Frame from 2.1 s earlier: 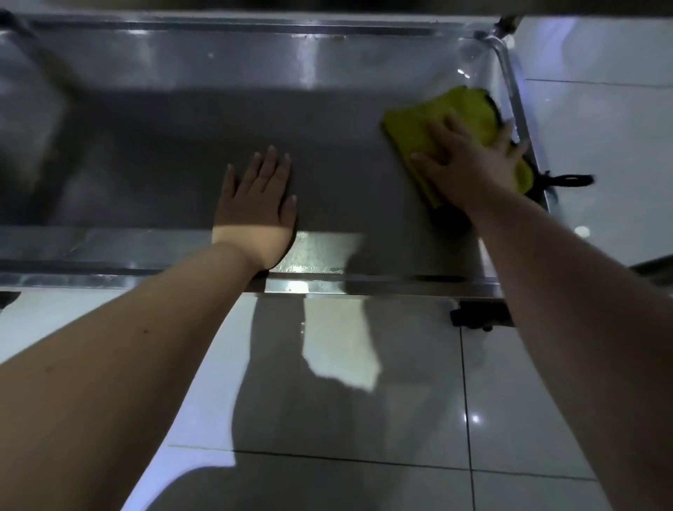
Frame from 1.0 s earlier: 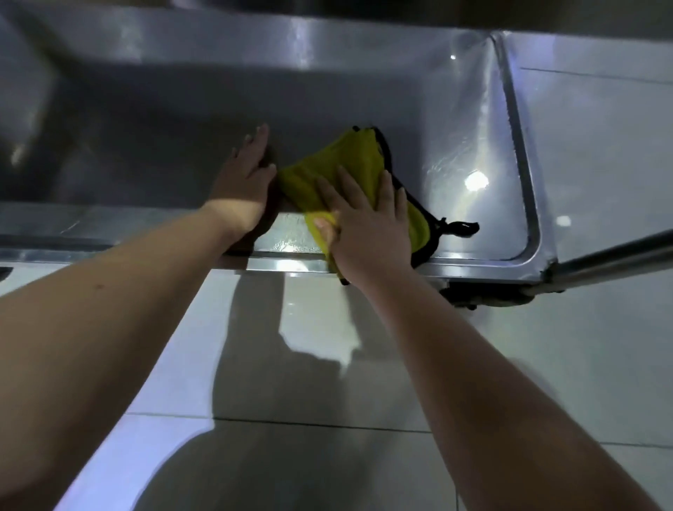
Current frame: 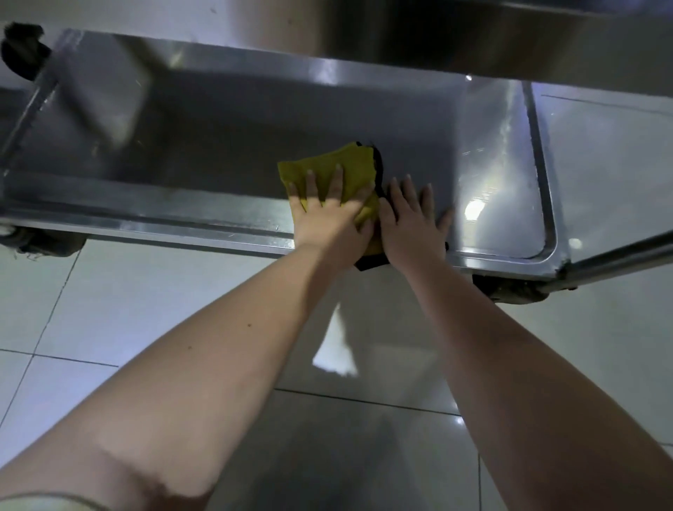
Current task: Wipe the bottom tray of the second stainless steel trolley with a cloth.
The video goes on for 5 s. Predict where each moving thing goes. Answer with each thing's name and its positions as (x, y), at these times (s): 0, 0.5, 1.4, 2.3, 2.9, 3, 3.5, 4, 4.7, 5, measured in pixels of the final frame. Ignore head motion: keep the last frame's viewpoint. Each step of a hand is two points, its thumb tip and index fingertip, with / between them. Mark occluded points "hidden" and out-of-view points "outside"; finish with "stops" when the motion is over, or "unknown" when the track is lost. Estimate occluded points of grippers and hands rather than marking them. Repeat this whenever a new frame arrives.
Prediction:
yellow cloth with black trim: (332, 198) (206, 181) (208, 178) (239, 177) (62, 153) (134, 144) (278, 134) (270, 113) (293, 134) (140, 105)
left hand: (372, 216)/(368, 182) (254, 201)/(241, 163) (250, 205)/(239, 160) (281, 205)/(275, 161) (124, 159)/(90, 134) (188, 159)/(162, 123) (315, 162)/(307, 120) (294, 141)/(294, 98) (324, 170)/(324, 125) (183, 123)/(166, 87)
right hand: (386, 202)/(394, 176) (295, 194)/(298, 161) (284, 191)/(284, 158) (293, 198)/(291, 158) (279, 184)/(283, 154) (279, 186)/(285, 155) (346, 167)/(348, 131) (346, 167)/(350, 128) (339, 172)/(337, 136) (337, 169)/(336, 136)

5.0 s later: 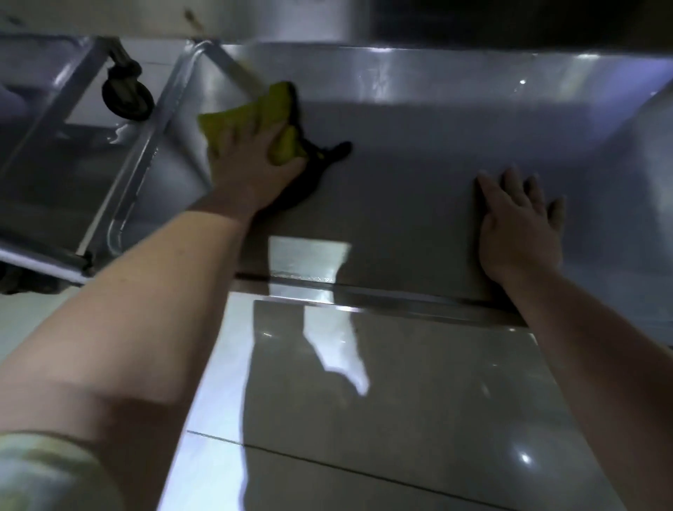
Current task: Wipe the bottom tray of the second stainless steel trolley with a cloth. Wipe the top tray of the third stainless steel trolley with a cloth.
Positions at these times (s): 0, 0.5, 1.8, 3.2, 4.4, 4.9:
yellow cloth with black trim: (257, 143) (356, 192) hidden hidden hidden hidden
left hand: (302, 162)/(282, 121) (405, 228)/(388, 171) unknown

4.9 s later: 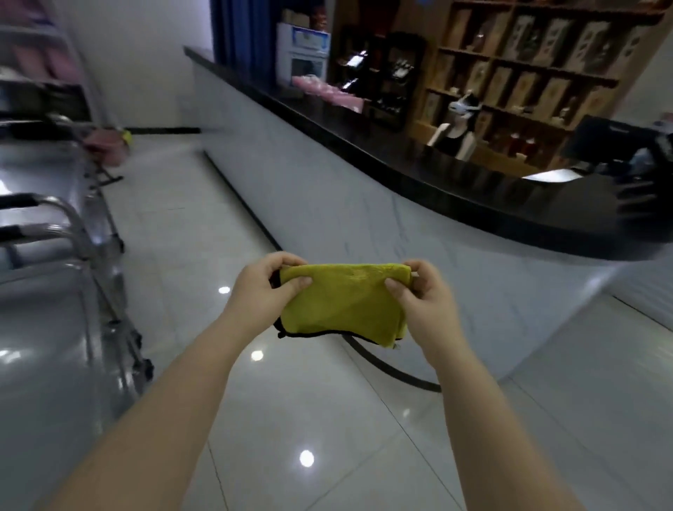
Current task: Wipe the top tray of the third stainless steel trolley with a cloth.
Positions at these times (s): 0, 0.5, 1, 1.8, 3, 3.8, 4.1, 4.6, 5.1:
yellow cloth with black trim: (343, 301) (259, 227) (173, 257) (178, 297) (123, 394) (91, 402) (116, 429) (92, 395) (97, 437)
left hand: (309, 279)/(310, 267) (229, 226)/(223, 221) (154, 278)/(150, 276) (182, 315)/(179, 313) (129, 436)/(110, 446) (125, 448)/(105, 460) (126, 448)/(106, 460) (126, 445)/(106, 458) (123, 446)/(104, 465)
right hand: (386, 279)/(391, 275) (281, 207)/(279, 200) (186, 238)/(181, 229) (168, 282)/(161, 282) (131, 408)/(111, 403) (96, 411)/(77, 414) (127, 435)/(106, 443) (94, 404)/(75, 408) (103, 440)/(85, 450)

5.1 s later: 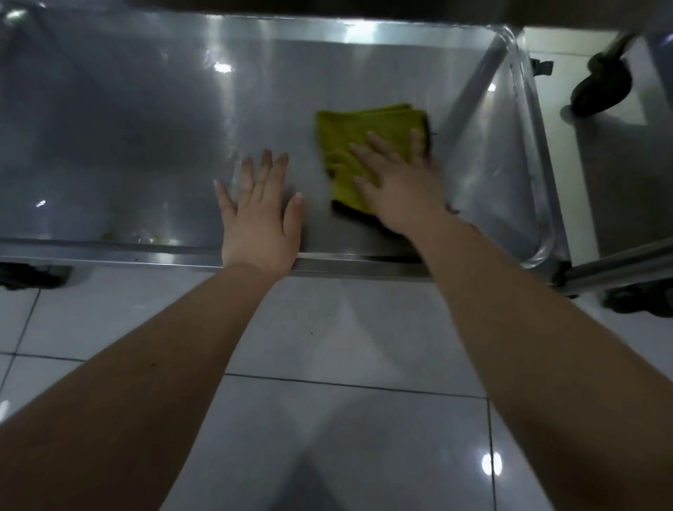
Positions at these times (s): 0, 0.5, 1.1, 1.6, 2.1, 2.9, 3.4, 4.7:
yellow cloth with black trim: (376, 163) (322, 210) (254, 196) (241, 204) (157, 175) (132, 162) (146, 195) outside
left hand: (293, 194)/(281, 156) (278, 193)/(283, 161) (163, 212)/(175, 171) (293, 203)/(260, 155) (217, 167)/(196, 130) (188, 159)/(170, 121) (189, 203)/(178, 155) (32, 183)/(1, 150)
right hand: (356, 173)/(355, 139) (278, 241)/(280, 190) (212, 209)/(225, 169) (309, 196)/(309, 165) (298, 200)/(305, 166) (299, 201)/(311, 164) (305, 199)/(313, 165) (158, 206)/(166, 168)

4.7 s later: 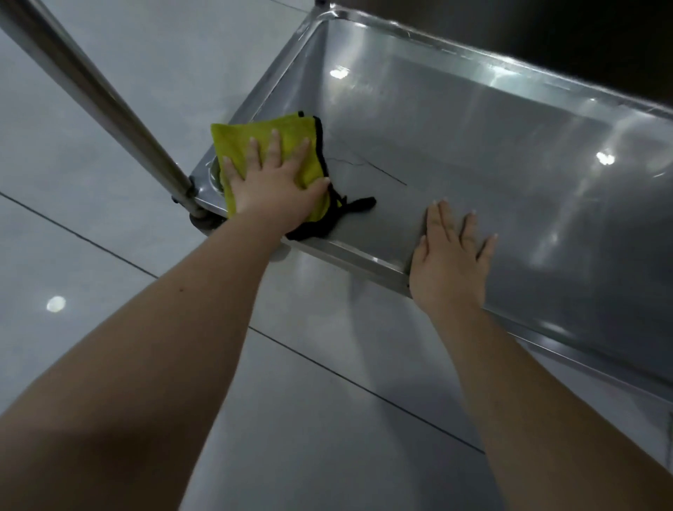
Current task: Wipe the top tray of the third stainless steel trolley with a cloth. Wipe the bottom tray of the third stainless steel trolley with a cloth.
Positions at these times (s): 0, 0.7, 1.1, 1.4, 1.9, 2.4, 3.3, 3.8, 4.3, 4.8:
yellow cloth with black trim: (273, 174) (251, 142) (430, 165) (293, 141) (417, 250) (626, 341) outside outside hidden hidden
left hand: (326, 178)/(304, 139) (294, 145)/(273, 109) (472, 185)/(477, 152) (332, 150)/(323, 113) (462, 273)/(459, 221) (651, 357)/(657, 330) (672, 371)/outside outside unknown
right hand: (428, 236)/(440, 202) (430, 237)/(444, 201) (432, 238)/(447, 207) (434, 234)/(450, 201) (485, 246)/(470, 224) outside outside outside unknown

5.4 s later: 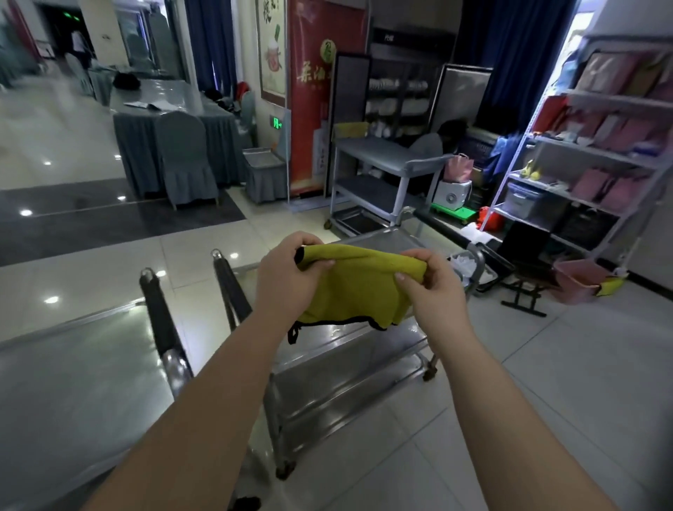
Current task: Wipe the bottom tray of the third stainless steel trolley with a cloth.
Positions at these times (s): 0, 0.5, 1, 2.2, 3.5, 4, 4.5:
yellow cloth with black trim: (357, 284) (403, 219) (429, 241) (447, 271) (403, 268) (426, 259) (394, 269)
left hand: (333, 259)/(325, 246) (389, 203)/(385, 194) (417, 236)/(416, 229) (396, 274)/(385, 266) (378, 270)/(366, 265) (377, 270)/(367, 264) (363, 264)/(354, 259)
right hand: (398, 273)/(401, 253) (431, 213)/(438, 200) (451, 238)/(454, 227) (431, 272)/(435, 259) (390, 270)/(386, 260) (411, 258)/(414, 249) (380, 273)/(376, 264)

